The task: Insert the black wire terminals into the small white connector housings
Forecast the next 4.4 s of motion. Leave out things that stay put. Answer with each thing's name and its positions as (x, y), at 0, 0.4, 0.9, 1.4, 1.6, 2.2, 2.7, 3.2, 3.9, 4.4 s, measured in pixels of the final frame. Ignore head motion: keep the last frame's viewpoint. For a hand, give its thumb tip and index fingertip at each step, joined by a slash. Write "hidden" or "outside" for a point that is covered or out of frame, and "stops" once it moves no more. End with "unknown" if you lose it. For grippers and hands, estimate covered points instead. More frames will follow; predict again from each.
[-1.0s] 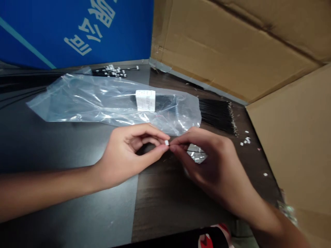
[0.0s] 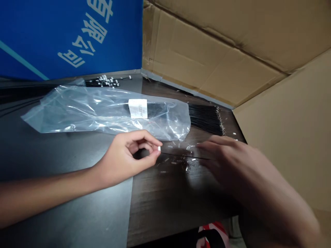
left hand: (160, 154)/(160, 149) (159, 152)/(158, 148) (157, 151)/(160, 146) (160, 151)/(163, 147) (160, 151)/(164, 145) (161, 152)/(163, 144) (159, 152)/(163, 149) (160, 154)/(167, 149) (163, 153)/(170, 149) (161, 154)/(169, 153)
right hand: (203, 159)/(206, 165) (163, 156)/(159, 158) (160, 158)/(164, 157) (157, 158)/(163, 157) (159, 160)/(164, 158) (161, 158)/(161, 157) (160, 159)/(165, 161) (160, 158)/(166, 161) (161, 158)/(167, 160) (162, 160)/(168, 163)

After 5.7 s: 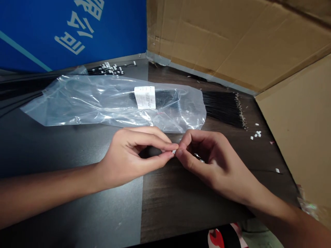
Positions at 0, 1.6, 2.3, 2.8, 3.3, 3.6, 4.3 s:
small white connector housing: (174, 152) hidden (111, 63) hidden hidden hidden hidden
thin black wire with terminal: (198, 158) hidden outside hidden hidden hidden hidden
right hand: (168, 163)/(182, 163) (287, 132)/(276, 131) (268, 140)/(262, 137) (271, 140)/(266, 135) (258, 121)/(262, 119) (244, 105)/(239, 105) (226, 109)/(221, 110)

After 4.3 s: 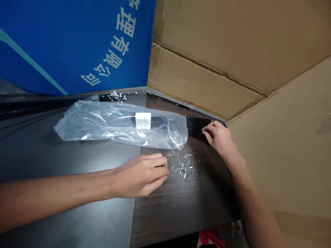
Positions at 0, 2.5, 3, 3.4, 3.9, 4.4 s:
thin black wire with terminal: hidden (174, 180) (167, 195) (168, 177) (172, 191) (173, 173)
left hand: (165, 175)/(166, 179) (164, 162)/(170, 161) (165, 158)/(169, 164) (165, 155)/(169, 156) (163, 154)/(163, 148) (160, 146)/(158, 148)
right hand: (205, 132)/(202, 132) (182, 162)/(172, 163) (162, 163)/(160, 155) (164, 156)/(162, 147) (166, 156)/(163, 152) (173, 168)/(167, 162)

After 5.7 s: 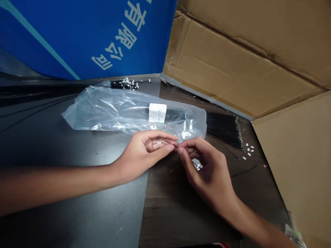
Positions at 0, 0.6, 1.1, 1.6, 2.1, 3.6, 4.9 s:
small white connector housing: hidden hidden hidden hidden (166, 144) (174, 147) hidden
thin black wire with terminal: (199, 164) (200, 170) (201, 172) stops
left hand: (177, 147)/(178, 142) (167, 143)/(173, 150) (172, 151)/(173, 153) (175, 153)/(177, 154) (171, 144)/(177, 146) (179, 150)/(184, 148) (183, 156)/(183, 156)
right hand: (180, 153)/(177, 153) (177, 155)/(175, 158) (177, 157)/(176, 160) (179, 158)/(178, 162) (181, 151)/(182, 161) (181, 150)/(181, 160) (183, 158)/(183, 157)

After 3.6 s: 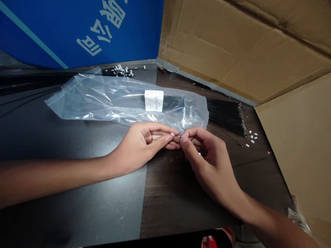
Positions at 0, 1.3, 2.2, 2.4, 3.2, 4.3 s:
left hand: (177, 138)/(183, 135) (182, 143)/(182, 144) (178, 138)/(175, 137) (176, 136)/(173, 133) (176, 141)/(176, 135) (178, 141)/(178, 138)
right hand: (179, 137)/(180, 148) (182, 144)/(181, 144) (185, 138)/(185, 140) (183, 137)/(183, 141) (177, 143)/(179, 147) (176, 146)/(179, 149)

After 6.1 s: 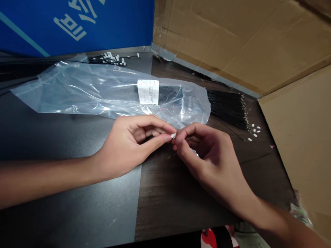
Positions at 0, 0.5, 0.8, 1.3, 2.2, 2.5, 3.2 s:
small white connector housing: (173, 136) (173, 135) (174, 135) (173, 136) (173, 142) stops
left hand: (176, 139)/(177, 134) (176, 137)/(178, 134) (177, 136)/(178, 134) (177, 137)/(177, 134) (169, 144)/(176, 143) (170, 146)/(177, 143) (170, 147)/(176, 146)
right hand: (172, 148)/(176, 146) (172, 148)/(175, 146) (173, 147)/(176, 146) (173, 146)/(176, 146) (173, 149)/(177, 153) (170, 153)/(176, 154) (167, 157)/(175, 152)

